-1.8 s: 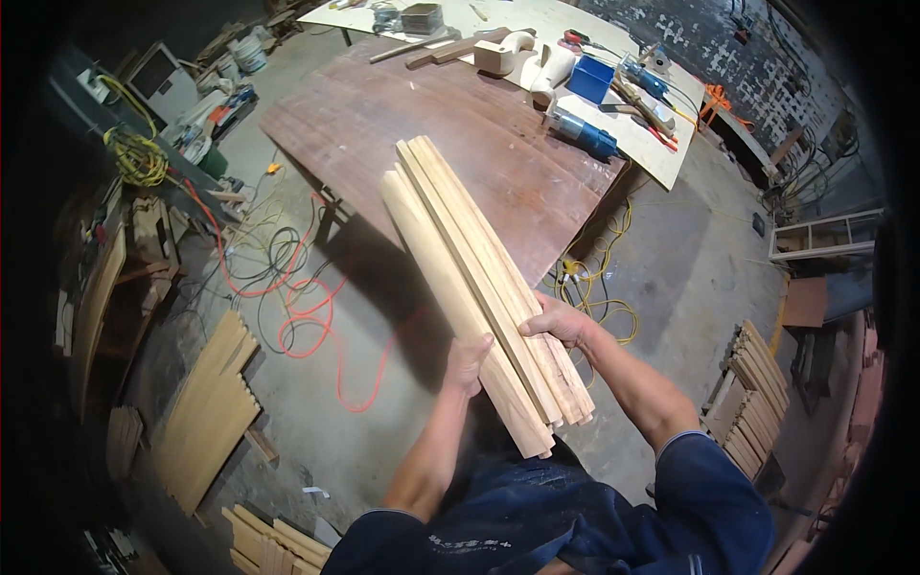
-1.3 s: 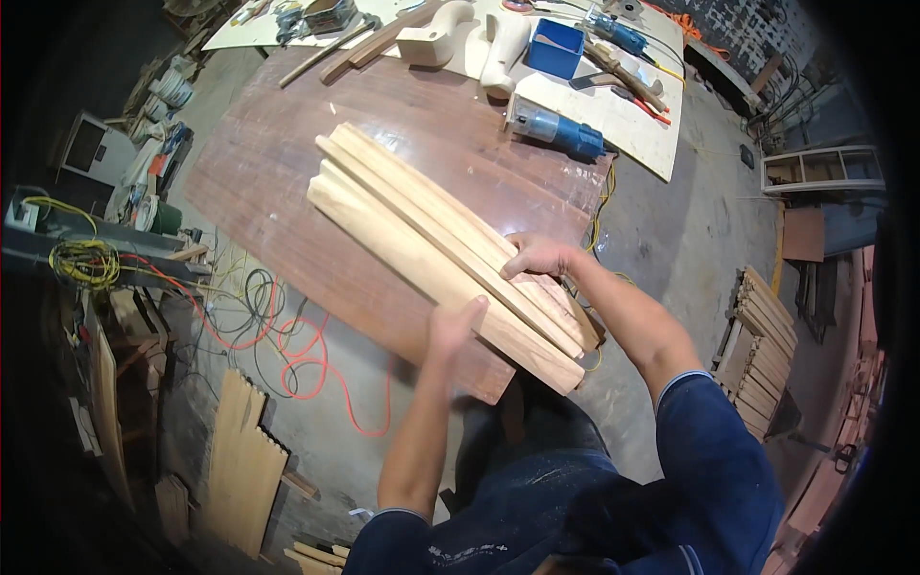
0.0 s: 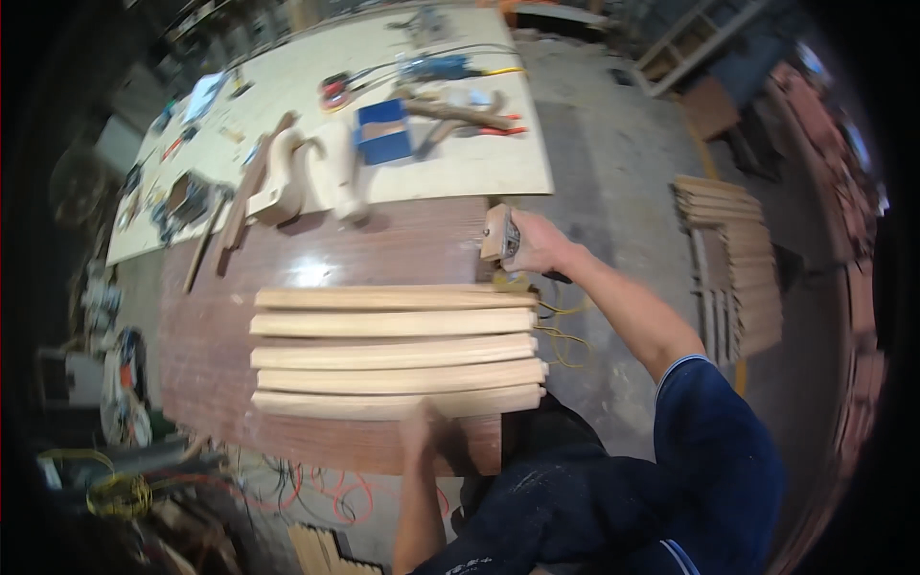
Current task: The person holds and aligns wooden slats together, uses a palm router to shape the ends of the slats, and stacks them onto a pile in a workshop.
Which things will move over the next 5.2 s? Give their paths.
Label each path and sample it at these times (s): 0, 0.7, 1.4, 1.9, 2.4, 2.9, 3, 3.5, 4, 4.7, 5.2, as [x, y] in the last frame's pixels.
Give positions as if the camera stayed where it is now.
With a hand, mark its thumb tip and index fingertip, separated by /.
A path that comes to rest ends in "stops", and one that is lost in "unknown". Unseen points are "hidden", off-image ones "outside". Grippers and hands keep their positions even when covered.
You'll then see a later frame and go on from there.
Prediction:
blue palm router: [515, 241] [641, 426] [679, 419] [679, 422] [618, 426] [586, 420] [583, 423] [577, 422] stops
curved wooden slat: [398, 405] [407, 431] [407, 431] [407, 431] [403, 427] [401, 433] [409, 432] stops
left hand: [435, 405]/[433, 409] [589, 480]/[595, 427] [621, 466]/[628, 440] [612, 467]/[616, 428] [485, 420]/[470, 402] [490, 447]/[490, 419] [503, 440]/[502, 413] unknown
right hand: [503, 265]/[501, 228] [665, 414]/[671, 373] [720, 394]/[719, 365] [699, 400]/[704, 367] [599, 437]/[604, 403] [576, 442]/[577, 414] [574, 444]/[576, 415] [564, 439]/[562, 417] [562, 436]/[560, 411] stops

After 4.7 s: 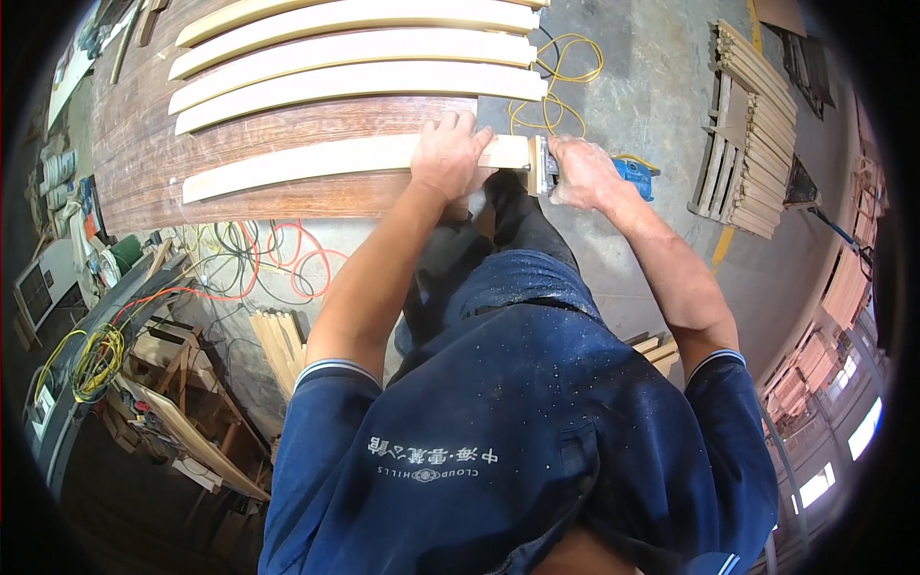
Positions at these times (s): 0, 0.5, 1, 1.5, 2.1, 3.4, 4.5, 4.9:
blue palm router: [578, 172] [578, 169] [574, 158] [569, 145] [595, 159] [582, 142] [574, 115] [577, 113]
curved wooden slat: [355, 81] [355, 81] [355, 81] [355, 81] [355, 81] [357, 103] stops
left hand: [489, 162]/[489, 135] [489, 160]/[489, 137] [490, 168]/[490, 136] [484, 168]/[489, 138] [491, 182]/[476, 132] [473, 129]/[459, 94] stops
right hand: [558, 187]/[556, 155] [559, 186]/[557, 155] [558, 178]/[552, 144] [556, 168]/[556, 139] [580, 182]/[581, 152] [559, 156]/[561, 127] [560, 135]/[558, 106] [567, 133]/[564, 102]

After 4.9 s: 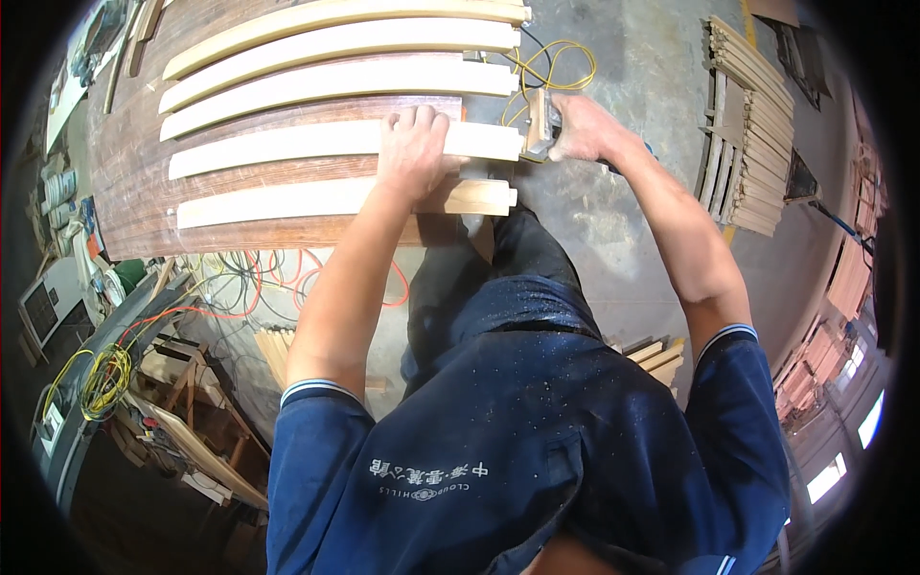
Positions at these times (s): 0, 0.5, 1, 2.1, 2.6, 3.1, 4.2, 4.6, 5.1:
blue palm router: [566, 131] [575, 143] [565, 133] [561, 116] [556, 109] [555, 108] [564, 120] [570, 120] [565, 110]
curved wooden slat: [342, 138] [340, 165] stops
curved wooden slat: [336, 79] [336, 82] [338, 106] [334, 105] [337, 103] [339, 103] [338, 140] stops
curved wooden slat: [333, 43] [333, 43] [333, 43] [333, 43] [333, 43] [333, 43] [338, 97] stops
left hand: [464, 157]/[442, 122] [444, 95]/[418, 58] [455, 124]/[425, 91] [456, 127]/[431, 91] [455, 128]/[432, 93] [453, 127]/[425, 93] [447, 109]/[417, 76] [451, 108]/[417, 75] [458, 109]/[418, 74]
right hand: [557, 152]/[553, 120] [563, 168]/[560, 131] [544, 155]/[546, 123] [545, 138]/[546, 106] [546, 130]/[543, 98] [546, 128]/[544, 96] [548, 142]/[546, 108] [549, 139]/[545, 105] [545, 129]/[546, 97]

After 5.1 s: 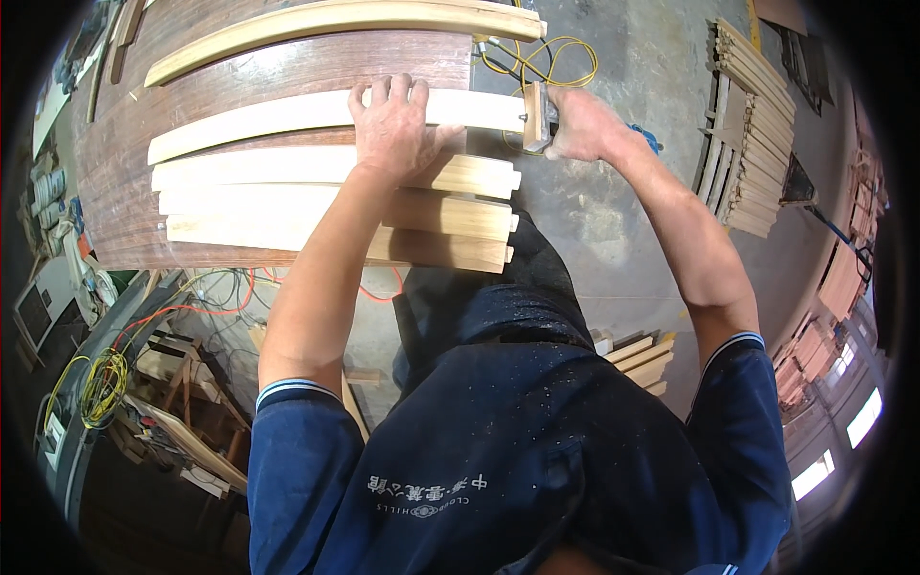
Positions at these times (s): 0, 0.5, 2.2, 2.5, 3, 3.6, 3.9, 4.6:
blue palm router: [572, 126] [566, 108] [585, 122] [585, 118] [584, 114] [575, 96] [572, 95] [561, 33]
curved wooden slat: [331, 109] [331, 111] [327, 141] stops
curved wooden slat: [335, 16] [335, 16] [343, 83] [342, 83] [342, 83] [341, 83] [342, 85] [330, 83]
left hand: [460, 124]/[418, 84] [461, 127]/[419, 86] [443, 96]/[410, 62] unknown
right hand: [550, 146]/[553, 111] [554, 133]/[550, 97] [569, 145]/[566, 105] [566, 141]/[564, 105] [566, 134]/[558, 91] [567, 121]/[560, 84] [566, 115]/[560, 82] [546, 54]/[538, 24]

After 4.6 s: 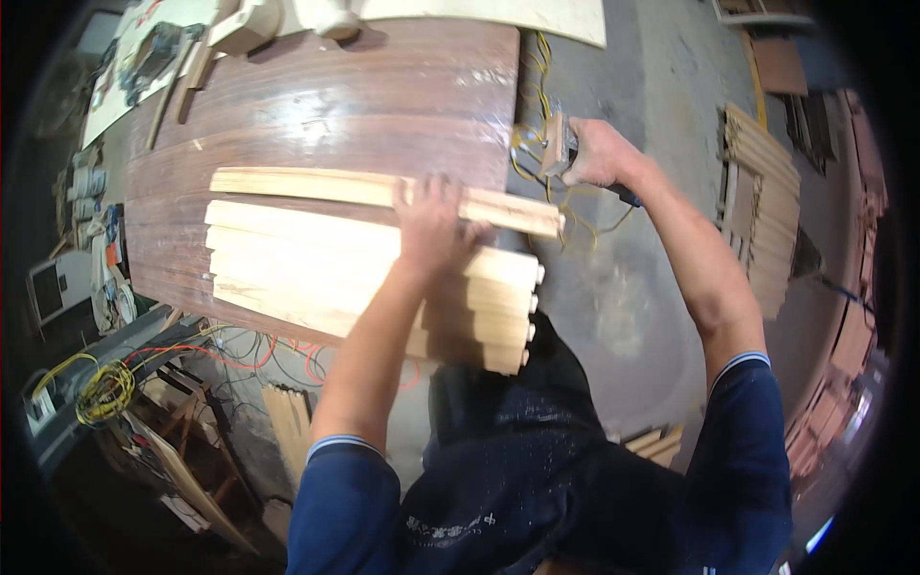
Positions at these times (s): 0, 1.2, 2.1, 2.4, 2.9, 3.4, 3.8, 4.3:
blue palm router: [581, 158] [428, 61] [428, 61] [428, 61] [428, 61] [428, 61] [439, 56] [546, 97]
curved wooden slat: [359, 326] [343, 328] [289, 317] [296, 291] [350, 215] [357, 168] stops
curved wooden slat: [362, 296] [362, 296] [307, 308] [324, 295] [355, 247] [354, 200] [370, 219] [370, 219]
curved wooden slat: [367, 267] [367, 267] [326, 298] [349, 301] [360, 277] [356, 230] [371, 248] [371, 248]
curved wooden slat: [371, 239] [371, 239] [350, 291] [376, 306] [366, 304] [359, 259] [372, 277] [372, 277]
curved wooden slat: [382, 191] [345, 195] [372, 285] [399, 312] [368, 331] [357, 287] [371, 304] [371, 304]
left hand: [491, 224]/[456, 180] [405, 310]/[358, 310] [299, 311]/[279, 318] [306, 297]/[280, 298] [371, 239]/[343, 207] [382, 222]/[352, 182] [387, 224]/[358, 184] [378, 223]/[353, 185]
right hand: [566, 180]/[561, 148] [412, 182]/[409, 137] [364, 340]/[386, 317] [368, 359]/[373, 357] [363, 321]/[353, 343] [354, 328]/[364, 332] [402, 77]/[396, 32] [513, 96]/[512, 50]

